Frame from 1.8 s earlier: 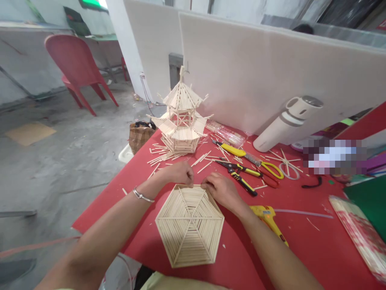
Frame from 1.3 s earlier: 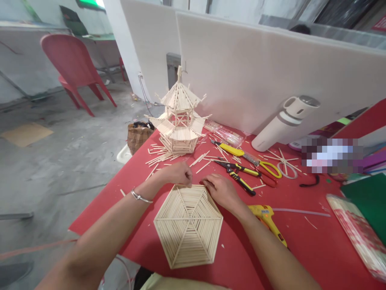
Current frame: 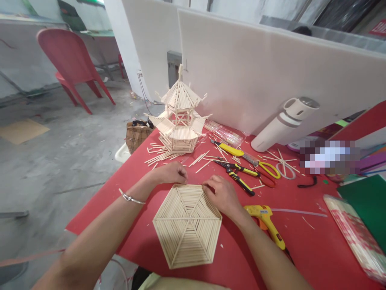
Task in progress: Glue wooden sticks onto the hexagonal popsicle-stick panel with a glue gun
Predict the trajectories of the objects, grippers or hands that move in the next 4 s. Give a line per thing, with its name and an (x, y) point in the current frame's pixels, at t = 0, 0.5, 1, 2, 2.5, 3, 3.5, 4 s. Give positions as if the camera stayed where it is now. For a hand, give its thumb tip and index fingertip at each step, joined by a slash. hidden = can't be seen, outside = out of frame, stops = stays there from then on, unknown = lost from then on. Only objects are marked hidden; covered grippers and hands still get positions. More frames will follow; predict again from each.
left hand: (186, 184)/(185, 186) (183, 182)/(189, 184) (179, 190)/(190, 186) (177, 189)/(191, 187) (174, 189)/(191, 186) stops
right hand: (205, 186)/(202, 187) (205, 191)/(198, 185) (205, 192)/(201, 184) (208, 194)/(201, 185) (207, 194)/(201, 185) stops

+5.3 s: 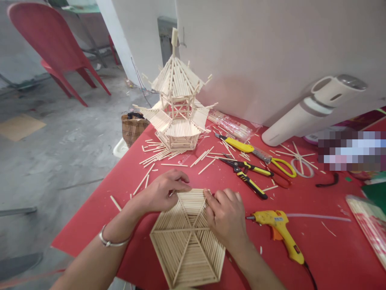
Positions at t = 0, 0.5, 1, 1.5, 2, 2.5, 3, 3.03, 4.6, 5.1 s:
hexagonal wooden stick panel: (190, 235) (190, 235) (190, 235) (190, 235) (190, 235) (190, 235) (190, 235) (190, 235) (197, 240) (195, 243)
left hand: (172, 194)/(194, 192) (172, 194)/(194, 192) (172, 192)/(194, 192) (172, 192)/(194, 191) (171, 192)/(194, 192) (172, 193)/(194, 192) (172, 195)/(193, 184) (172, 195)/(192, 183) (162, 282)/(151, 287) (154, 199)/(153, 201)
right hand: (210, 203)/(204, 191) (210, 203)/(204, 191) (210, 203)/(204, 191) (210, 203)/(204, 191) (210, 202)/(204, 191) (210, 202)/(205, 191) (216, 202)/(209, 186) (217, 202)/(211, 187) (229, 236)/(219, 210) (226, 212)/(220, 187)

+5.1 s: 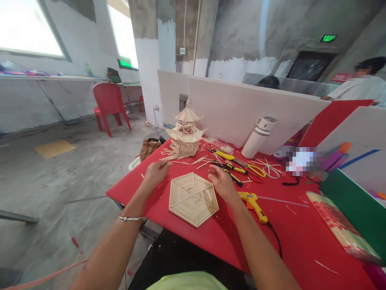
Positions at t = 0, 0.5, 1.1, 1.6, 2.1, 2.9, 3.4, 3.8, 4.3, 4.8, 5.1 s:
left hand: (173, 163)/(170, 170) (183, 164)/(179, 168) (181, 171)/(179, 175) (182, 171)/(179, 175) (182, 173)/(182, 175) (181, 175)/(182, 176) (181, 175)/(182, 176) (182, 176)/(181, 177) (180, 174)/(180, 176) stops
right hand: (210, 174)/(208, 166) (203, 171)/(192, 164) (201, 177)/(194, 165) (198, 182)/(198, 171) (197, 181)/(193, 171) (194, 180)/(191, 172) (194, 180)/(191, 172) (194, 180)/(190, 172) (193, 179)/(190, 170) stops

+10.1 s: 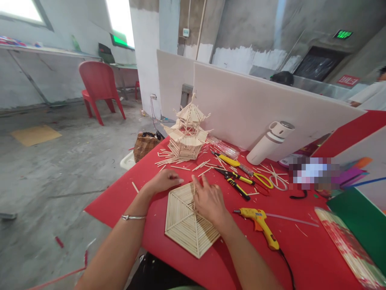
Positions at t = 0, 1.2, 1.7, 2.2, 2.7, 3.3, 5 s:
left hand: (184, 181)/(179, 185) (174, 187)/(169, 191) (194, 225)/(195, 226) (199, 211)/(197, 216) (203, 210)/(198, 204) (204, 204)/(200, 203) (162, 256)/(162, 270)
right hand: (197, 193)/(194, 176) (226, 227)/(221, 213) (217, 231)/(212, 223) (215, 226)/(209, 220) (197, 217)/(197, 209) (213, 204)/(211, 208) (189, 237)/(191, 241)

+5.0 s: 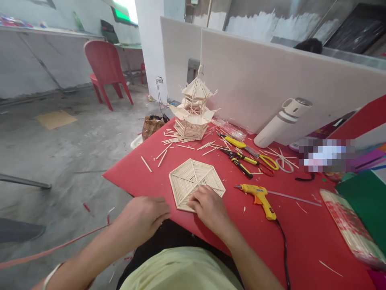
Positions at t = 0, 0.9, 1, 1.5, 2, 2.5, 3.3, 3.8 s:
left hand: (165, 212)/(164, 222) (188, 188)/(186, 193) (189, 187)/(186, 192) (188, 188)/(184, 193) (198, 189)/(191, 191) (189, 188)/(186, 193) (197, 188)/(191, 192) (212, 190)/(204, 196)
right hand: (189, 202)/(191, 206) (201, 218)/(199, 223) (197, 213)/(197, 216) (191, 201)/(190, 205) (200, 184)/(199, 188) (183, 210)/(186, 211) (191, 217)/(193, 218) (209, 184)/(208, 189)

